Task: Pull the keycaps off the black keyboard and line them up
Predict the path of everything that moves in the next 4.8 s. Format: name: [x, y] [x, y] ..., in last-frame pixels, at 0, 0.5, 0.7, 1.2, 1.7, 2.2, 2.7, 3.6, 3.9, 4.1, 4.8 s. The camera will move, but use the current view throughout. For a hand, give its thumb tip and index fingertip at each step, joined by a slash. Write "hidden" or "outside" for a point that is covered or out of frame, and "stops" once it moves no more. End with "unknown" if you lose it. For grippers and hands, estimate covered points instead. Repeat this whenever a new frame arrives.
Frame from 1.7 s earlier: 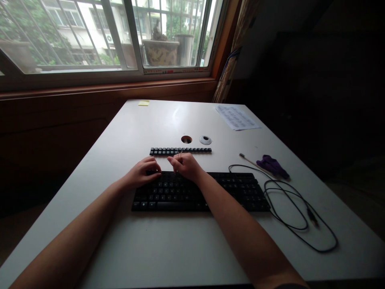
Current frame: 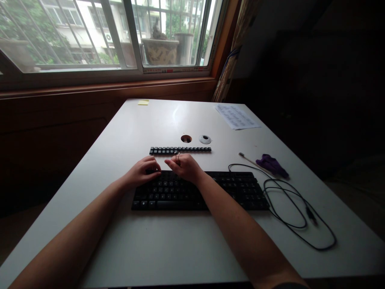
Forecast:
wire keycap puller: [177, 161] [173, 167] [174, 165] [172, 167] [179, 159] [174, 165] [180, 159] [181, 157] stops
right hand: [166, 163]/[177, 171] [164, 170]/[175, 175] [164, 168]/[176, 174] [164, 170]/[175, 175] [168, 161]/[177, 169] [165, 168]/[176, 174] [170, 159]/[178, 168] [169, 161]/[170, 162] [168, 164]/[168, 164] [169, 162]/[170, 162] [171, 155]/[175, 161]

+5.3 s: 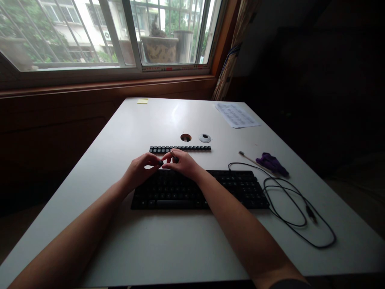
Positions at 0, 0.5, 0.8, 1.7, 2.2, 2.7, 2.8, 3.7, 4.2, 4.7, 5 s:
wire keycap puller: [174, 158] [175, 158] [175, 158] [176, 157] [184, 151] [184, 153] [184, 154] [188, 157] [188, 160] [185, 157] [184, 157]
black keycap: [161, 163] [162, 164] [163, 164] [164, 162] [183, 156] [184, 157] [185, 157] [182, 160] [180, 159] [181, 153] [181, 153]
right hand: [163, 167]/[163, 161] [163, 166]/[164, 162] [163, 166]/[164, 162] [165, 164]/[167, 160] [185, 158]/[185, 155] [187, 159]/[186, 157] [188, 159]/[186, 157] [190, 159]/[184, 159] [188, 162]/[180, 160] [185, 158]/[181, 154] [185, 158]/[181, 152]

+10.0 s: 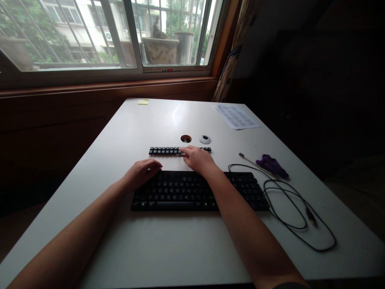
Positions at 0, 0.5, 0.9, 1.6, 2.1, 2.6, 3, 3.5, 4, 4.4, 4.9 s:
wire keycap puller: [186, 156] [194, 142] [196, 141] [185, 154] [183, 156] [183, 157] [183, 157] [183, 157] [184, 154] [188, 150] [185, 156]
right hand: [185, 157]/[180, 149] [190, 141]/[189, 147] [192, 140]/[189, 145] [186, 155]/[179, 152] [185, 157]/[178, 153] [185, 157]/[178, 154] [185, 158]/[178, 155] [185, 158]/[178, 154] [186, 155]/[179, 150] [189, 151]/[184, 148] [185, 157]/[179, 152]

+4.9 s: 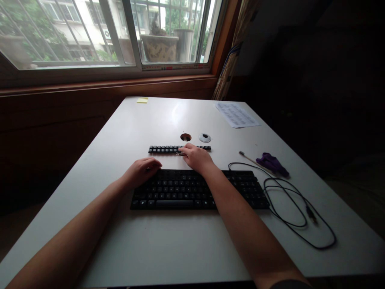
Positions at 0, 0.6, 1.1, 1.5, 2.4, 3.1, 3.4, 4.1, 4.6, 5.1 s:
wire keycap puller: [185, 155] [184, 155] [185, 155] [187, 151] [192, 157] [189, 169] [187, 169] [192, 164] [195, 160] [195, 160]
right hand: [185, 156]/[179, 151] [185, 157]/[179, 151] [185, 157]/[179, 151] [186, 152]/[182, 147] [188, 151]/[188, 164] [179, 169]/[183, 175] [178, 171]/[182, 176] [184, 161]/[186, 173] [187, 158]/[188, 169] [186, 158]/[188, 169]

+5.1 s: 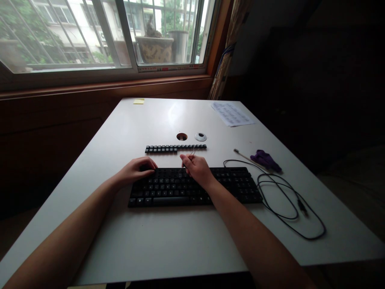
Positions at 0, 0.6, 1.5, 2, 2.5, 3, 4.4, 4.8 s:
wire keycap puller: [190, 158] [181, 171] [179, 174] [188, 162] [182, 168] [180, 173] [191, 161] [191, 161]
right hand: [182, 156]/[184, 167] [174, 172]/[177, 175] [171, 173]/[177, 175] [178, 161]/[182, 168] [175, 171]/[179, 171] [175, 173]/[178, 175] [181, 163]/[184, 168] [181, 160]/[180, 164]

